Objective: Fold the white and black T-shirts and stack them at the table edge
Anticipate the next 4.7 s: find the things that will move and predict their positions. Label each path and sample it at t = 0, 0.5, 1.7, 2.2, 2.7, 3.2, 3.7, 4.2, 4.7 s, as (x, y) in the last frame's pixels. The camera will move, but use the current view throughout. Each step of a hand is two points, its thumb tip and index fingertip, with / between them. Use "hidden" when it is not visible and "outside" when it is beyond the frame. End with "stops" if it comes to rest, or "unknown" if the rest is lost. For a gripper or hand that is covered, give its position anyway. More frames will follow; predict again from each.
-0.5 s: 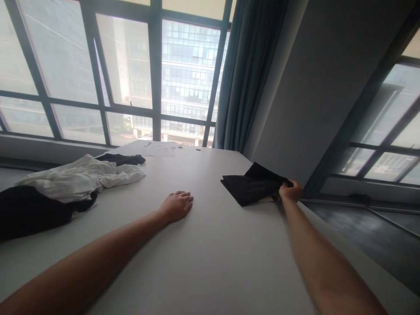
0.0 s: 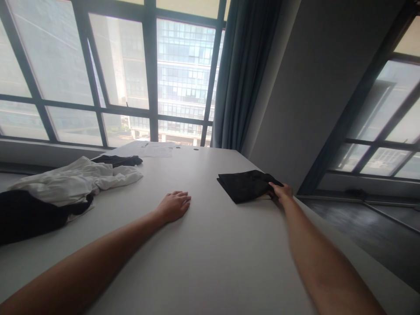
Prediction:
folded black T-shirt: (248, 186) (261, 188) (264, 188) stops
white T-shirt: (64, 181) (64, 181) (64, 181) (66, 180) (75, 176) (167, 192) (182, 189) (200, 186) (185, 187)
left hand: (189, 203)/(192, 199) (189, 203)/(191, 199) (190, 203)/(193, 200) (117, 179)/(111, 183) (127, 155)/(131, 161) (203, 197)/(202, 205) (189, 202)/(188, 193) (172, 188)/(176, 186) (152, 178)/(154, 172)
right hand: (268, 181)/(273, 182) (286, 190)/(297, 186) (234, 186)/(237, 181) (214, 190)/(214, 190) (215, 190)/(215, 190) (214, 194)/(208, 182) (218, 189)/(212, 189) (233, 179)/(228, 178) (216, 183)/(214, 185)

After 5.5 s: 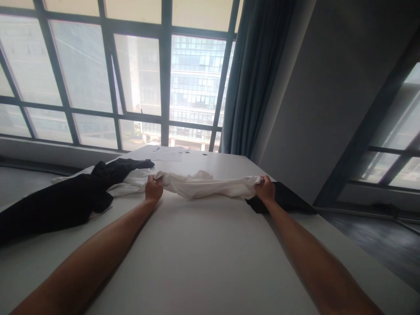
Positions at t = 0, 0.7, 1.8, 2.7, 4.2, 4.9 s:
white T-shirt: (207, 186) (208, 192) (211, 199) (209, 173) (221, 185) (207, 173)
left hand: (161, 176)/(159, 178) (184, 198)/(184, 197) (185, 191)/(183, 188) (170, 153)/(170, 151) (221, 207)/(215, 203) (161, 135)/(155, 136)

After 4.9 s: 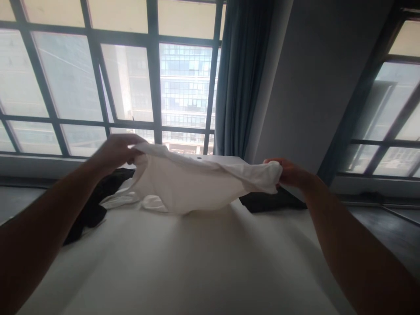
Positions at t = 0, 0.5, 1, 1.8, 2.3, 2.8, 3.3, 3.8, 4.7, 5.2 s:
white T-shirt: (194, 182) (197, 200) (198, 209) (192, 208) (192, 205) (191, 203) (193, 214) (192, 212) (188, 209) (189, 207)
left hand: (151, 146)/(147, 147) (173, 143)/(177, 137) (183, 177)/(179, 166) (170, 164)/(168, 162) (182, 182)/(180, 178) (176, 201)/(173, 192) (180, 184)/(178, 182) (172, 173)/(171, 171) (172, 174)/(169, 175) unknown
right hand: (267, 171)/(264, 169) (226, 150)/(226, 147) (217, 179)/(215, 171) (216, 171)/(220, 167) (207, 182)/(209, 178) (206, 197)/(209, 190) (210, 185)/(210, 186) (213, 174)/(215, 172) (207, 182)/(211, 179) (209, 180)/(211, 182)

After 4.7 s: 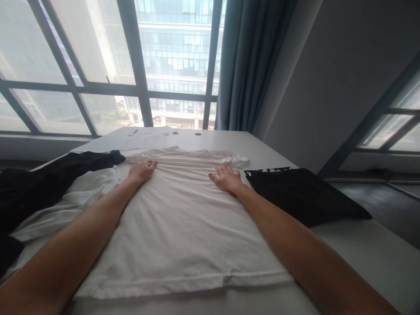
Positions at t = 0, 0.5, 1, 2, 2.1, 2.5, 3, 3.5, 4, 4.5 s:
white T-shirt: (184, 212) (184, 211) (182, 211) (189, 211) (189, 211) (192, 212) (201, 210) (205, 213) (198, 214) (196, 219)
right hand: (210, 174)/(216, 167) (212, 171)/(216, 172) (213, 172)/(216, 173) (214, 173)/(215, 173) (214, 174)/(215, 173) (214, 174)/(216, 173) (214, 174)/(216, 173) (214, 174)/(216, 173) (179, 176)/(173, 170) (179, 170)/(175, 169)

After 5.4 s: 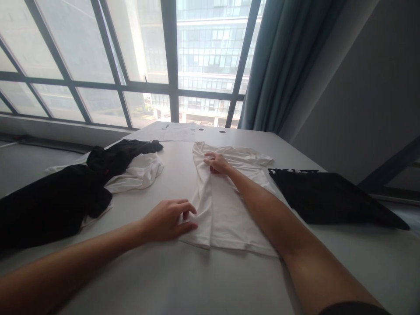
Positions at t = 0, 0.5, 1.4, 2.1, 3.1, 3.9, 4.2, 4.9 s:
left hand: (197, 223)/(196, 217) (203, 182)/(198, 185) (203, 180)/(204, 181) (207, 185)/(207, 182) (207, 187)/(206, 179) (200, 189)/(207, 185) (197, 192)/(206, 191) (216, 203)/(219, 182)
right hand: (203, 160)/(204, 156) (205, 172)/(197, 167) (208, 200)/(203, 190) (215, 216)/(207, 211) (230, 194)/(231, 196) (215, 155)/(215, 153) (218, 162)/(218, 159) (219, 142)/(218, 140)

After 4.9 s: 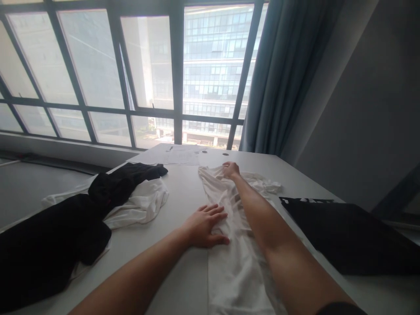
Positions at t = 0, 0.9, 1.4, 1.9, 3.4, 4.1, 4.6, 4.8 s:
white T-shirt: (236, 234) (246, 233) (249, 233) (236, 231) (234, 224) (237, 213) (248, 224) (248, 228)
left hand: (230, 245)/(230, 215) (230, 246)/(231, 218) (231, 242)/(230, 218) (230, 244)/(230, 218) (220, 223)/(220, 228) (228, 227)/(221, 226) (248, 274)/(240, 274) (240, 263)/(236, 267)
right hand: (225, 168)/(224, 165) (248, 176)/(252, 173) (262, 173)/(262, 170) (212, 167)/(212, 160) (228, 194)/(228, 189) (253, 226)/(257, 213) (284, 251)/(280, 247) (293, 267)/(281, 241)

